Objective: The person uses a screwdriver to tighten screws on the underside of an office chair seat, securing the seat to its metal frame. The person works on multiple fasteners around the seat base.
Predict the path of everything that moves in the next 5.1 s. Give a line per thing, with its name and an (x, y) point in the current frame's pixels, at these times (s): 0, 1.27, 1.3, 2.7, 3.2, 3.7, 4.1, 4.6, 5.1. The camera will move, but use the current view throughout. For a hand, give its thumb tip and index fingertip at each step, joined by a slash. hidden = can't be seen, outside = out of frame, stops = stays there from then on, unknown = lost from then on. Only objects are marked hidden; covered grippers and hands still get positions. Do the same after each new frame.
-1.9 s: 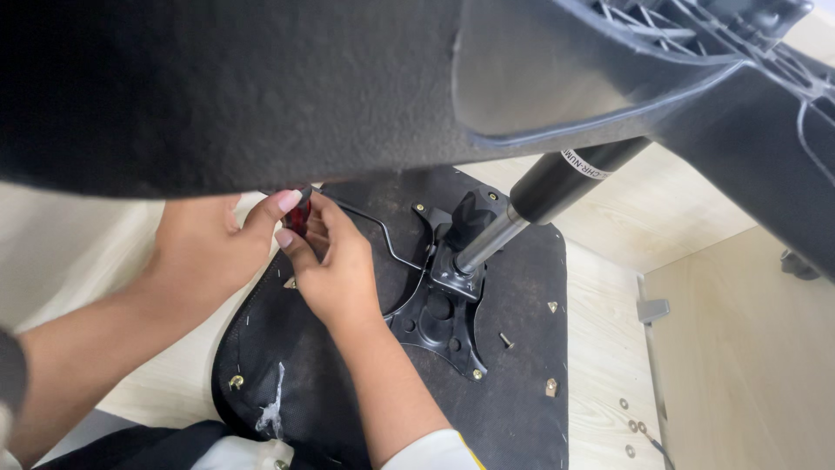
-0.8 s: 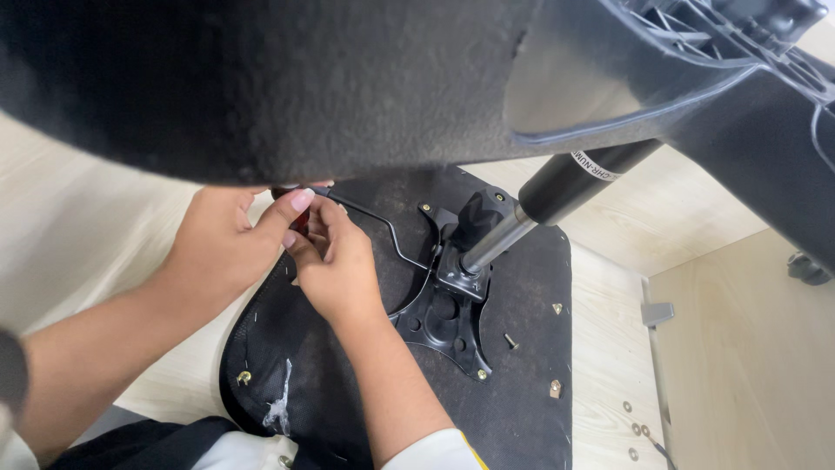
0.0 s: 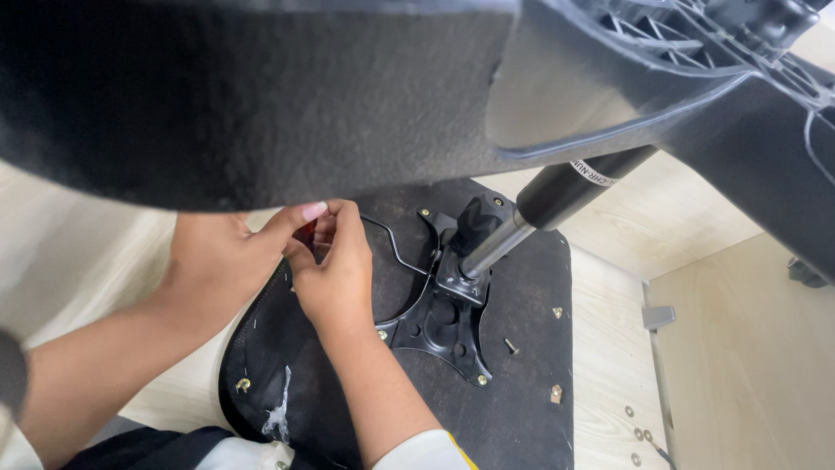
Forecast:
red and black screwdriver: (305, 231) (296, 235) (296, 234) (319, 231) (316, 229) (317, 239) (322, 246) (319, 247) (310, 247)
left hand: (312, 209)/(298, 209) (305, 211)/(298, 213) (304, 207)/(299, 208) (321, 219)/(340, 187) (322, 215)/(333, 191) (324, 224)/(330, 206) (329, 226)/(315, 234) (307, 225)/(303, 219) (299, 225)/(306, 212)
right hand: (286, 242)/(316, 216) (280, 251)/(306, 208) (278, 252)/(304, 202) (299, 240)/(316, 214) (300, 245)/(314, 206) (294, 248)/(313, 209) (280, 239)/(314, 233) (298, 253)/(321, 239) (289, 240)/(301, 228)

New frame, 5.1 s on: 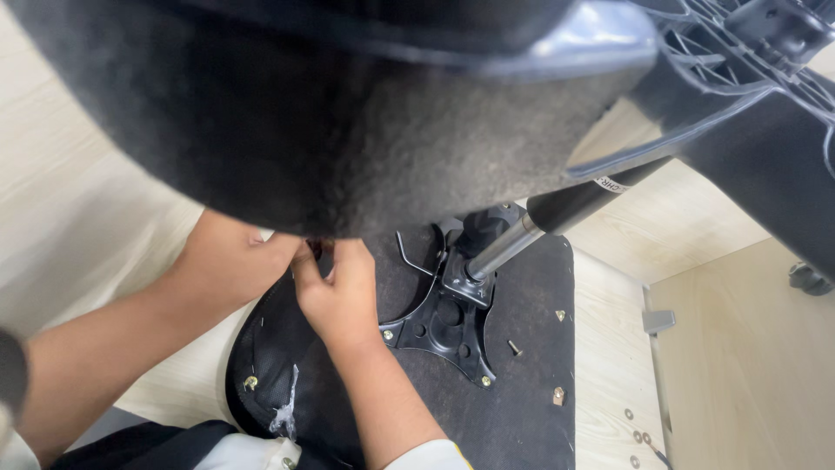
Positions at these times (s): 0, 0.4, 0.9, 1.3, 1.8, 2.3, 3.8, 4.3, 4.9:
red and black screwdriver: (314, 247) (335, 254) (339, 256) (333, 254) (310, 239) (313, 241) (296, 232) (216, 189) (230, 210)
left hand: (304, 224)/(311, 211) (324, 235)/(319, 235) (315, 247)/(311, 248) (298, 232)/(297, 225) (295, 233)/(289, 240) (298, 229)/(302, 223) (304, 202)/(304, 187) (199, 136)/(184, 106) (229, 165)/(212, 130)
right hand: (293, 239)/(306, 227) (317, 247)/(336, 243) (321, 252)/(325, 237) (308, 247)/(327, 269) (298, 243)/(324, 237) (297, 243)/(319, 233) (302, 286)/(306, 274) (302, 282)/(298, 274) (304, 277)/(326, 277)

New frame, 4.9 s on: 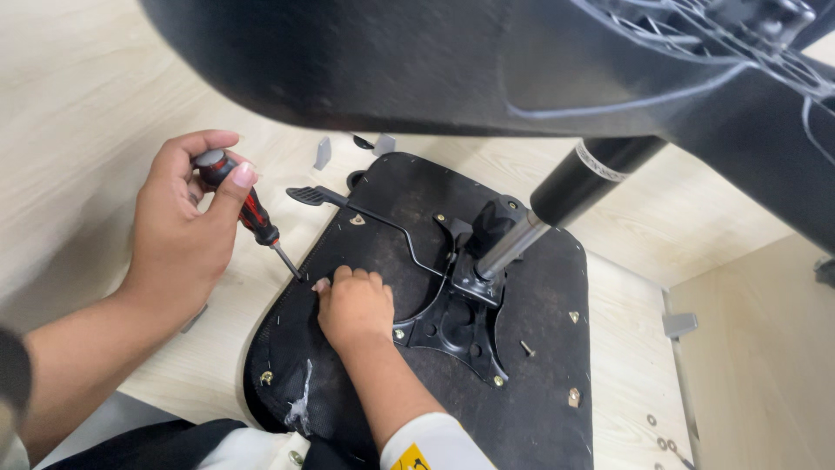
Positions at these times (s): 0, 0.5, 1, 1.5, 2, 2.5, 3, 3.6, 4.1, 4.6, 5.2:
red and black screwdriver: (252, 213) (338, 251) (323, 247) (276, 227) (291, 203) (308, 200) (308, 215) (308, 209) (302, 209) stops
small dark metal screw: (527, 349) (527, 349) (469, 314) (414, 281) (359, 248) hidden hidden hidden hidden hidden hidden
left hand: (251, 171)/(236, 142) (349, 219)/(332, 194) (333, 214)/(312, 188) (283, 194)/(262, 170) (300, 188)/(273, 159) (315, 210)/(294, 189) (308, 225)/(295, 207) (308, 220)/(291, 205) (305, 219)/(288, 203) (303, 213)/(290, 200) (290, 230)/(275, 201)
right hand: (319, 284)/(340, 284) (415, 316)/(473, 296) (518, 338)/(526, 333) (478, 289)/(484, 278) (365, 249)/(361, 236) (360, 231)/(359, 232) (348, 232)/(351, 228) (351, 233)/(351, 222) (350, 221)/(350, 217) (343, 214)/(351, 213) (351, 222)/(365, 229)

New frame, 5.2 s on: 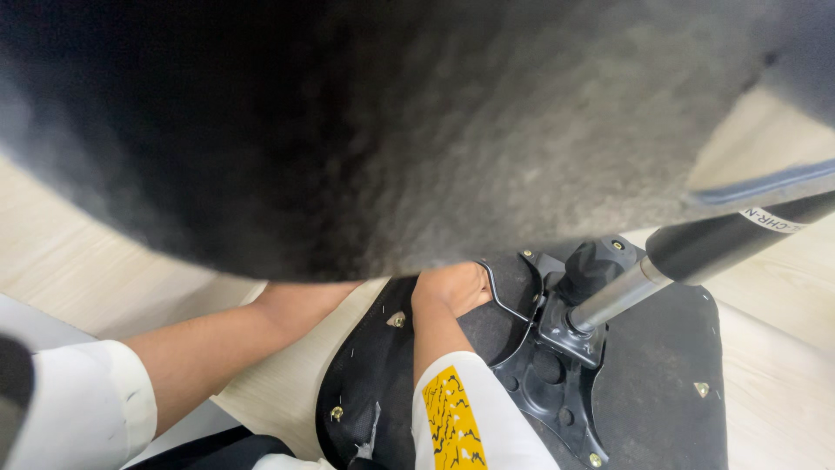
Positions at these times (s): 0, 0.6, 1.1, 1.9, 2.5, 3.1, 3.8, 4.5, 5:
red and black screwdriver: (380, 255) (378, 253) (374, 252) (374, 252) (371, 254) (370, 253) (369, 259) (371, 271) (368, 267)
left hand: (371, 280)/(359, 246) (379, 269)/(373, 257) (378, 268)/(373, 261) (377, 265)/(371, 247) (377, 265)/(359, 244) (373, 261)/(353, 244) (371, 262)/(346, 246) (373, 275)/(350, 255) (370, 272)/(346, 252)
right hand: (437, 259)/(452, 267) (434, 248)/(434, 246) (428, 244)/(443, 240) (430, 246)/(434, 245) (425, 247)/(429, 253) (424, 245)/(437, 251) (426, 241)/(443, 253) (483, 339)/(520, 308) (455, 325)/(488, 301)

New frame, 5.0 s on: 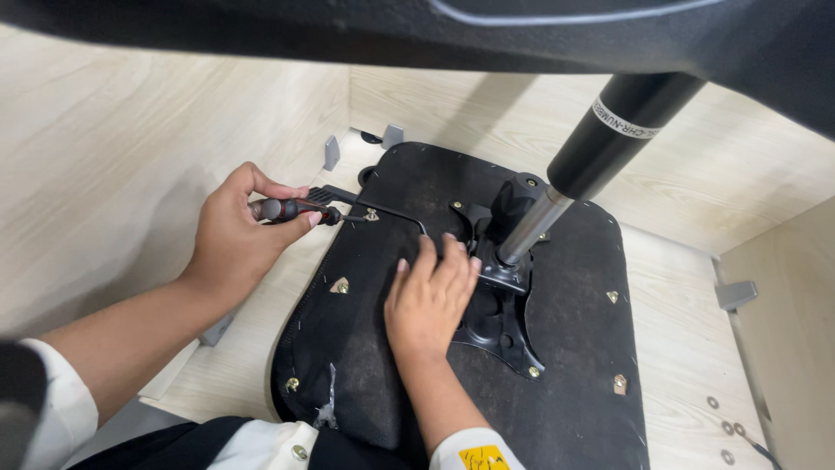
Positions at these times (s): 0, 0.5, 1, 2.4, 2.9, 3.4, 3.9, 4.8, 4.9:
red and black screwdriver: (309, 211) (306, 212) (305, 206) (311, 205) (319, 202) stops
left hand: (312, 216)/(286, 199) (312, 219)/(287, 203) (307, 211)/(282, 195) (312, 206)/(285, 191) (318, 205)/(292, 188) (326, 205)/(303, 187) (324, 206)/(300, 189) (323, 202)/(298, 188) (321, 204)/(305, 188)
right hand: (402, 261)/(428, 235) (381, 198)/(374, 197) (373, 210)/(367, 206) (365, 212)/(365, 198) (367, 205)/(368, 203) (373, 212)/(374, 209) stops

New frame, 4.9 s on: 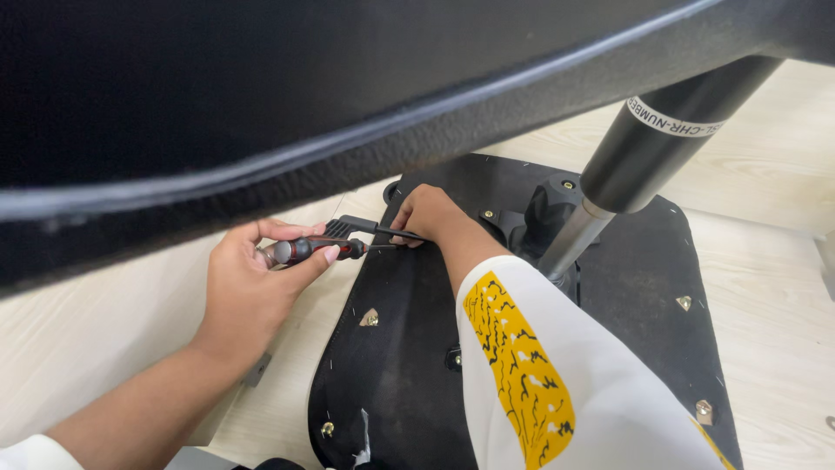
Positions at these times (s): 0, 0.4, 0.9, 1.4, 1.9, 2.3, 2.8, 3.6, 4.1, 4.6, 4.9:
red and black screwdriver: (331, 248) (332, 248) (334, 249) (336, 247) (334, 248) (334, 247) (331, 246) (331, 246) (327, 246) (317, 189) (329, 176)
left hand: (328, 252)/(309, 237) (329, 251)/(297, 241) (331, 253)/(301, 242) (333, 250)/(301, 240) (331, 249)/(299, 237) (329, 249)/(300, 237) (326, 249)/(294, 237) (325, 248)/(296, 236) (320, 247)/(291, 235) (285, 171)/(263, 153) (328, 147)/(305, 135)
right hand: (394, 237)/(393, 232) (394, 238)/(392, 229) (393, 238)/(395, 231) (386, 229)/(398, 228) (390, 233)/(400, 232) (397, 240)/(391, 230) (398, 234)/(395, 229) (393, 240)/(403, 236) (394, 238)/(403, 233) (397, 198)/(397, 220) (397, 216)/(398, 225)

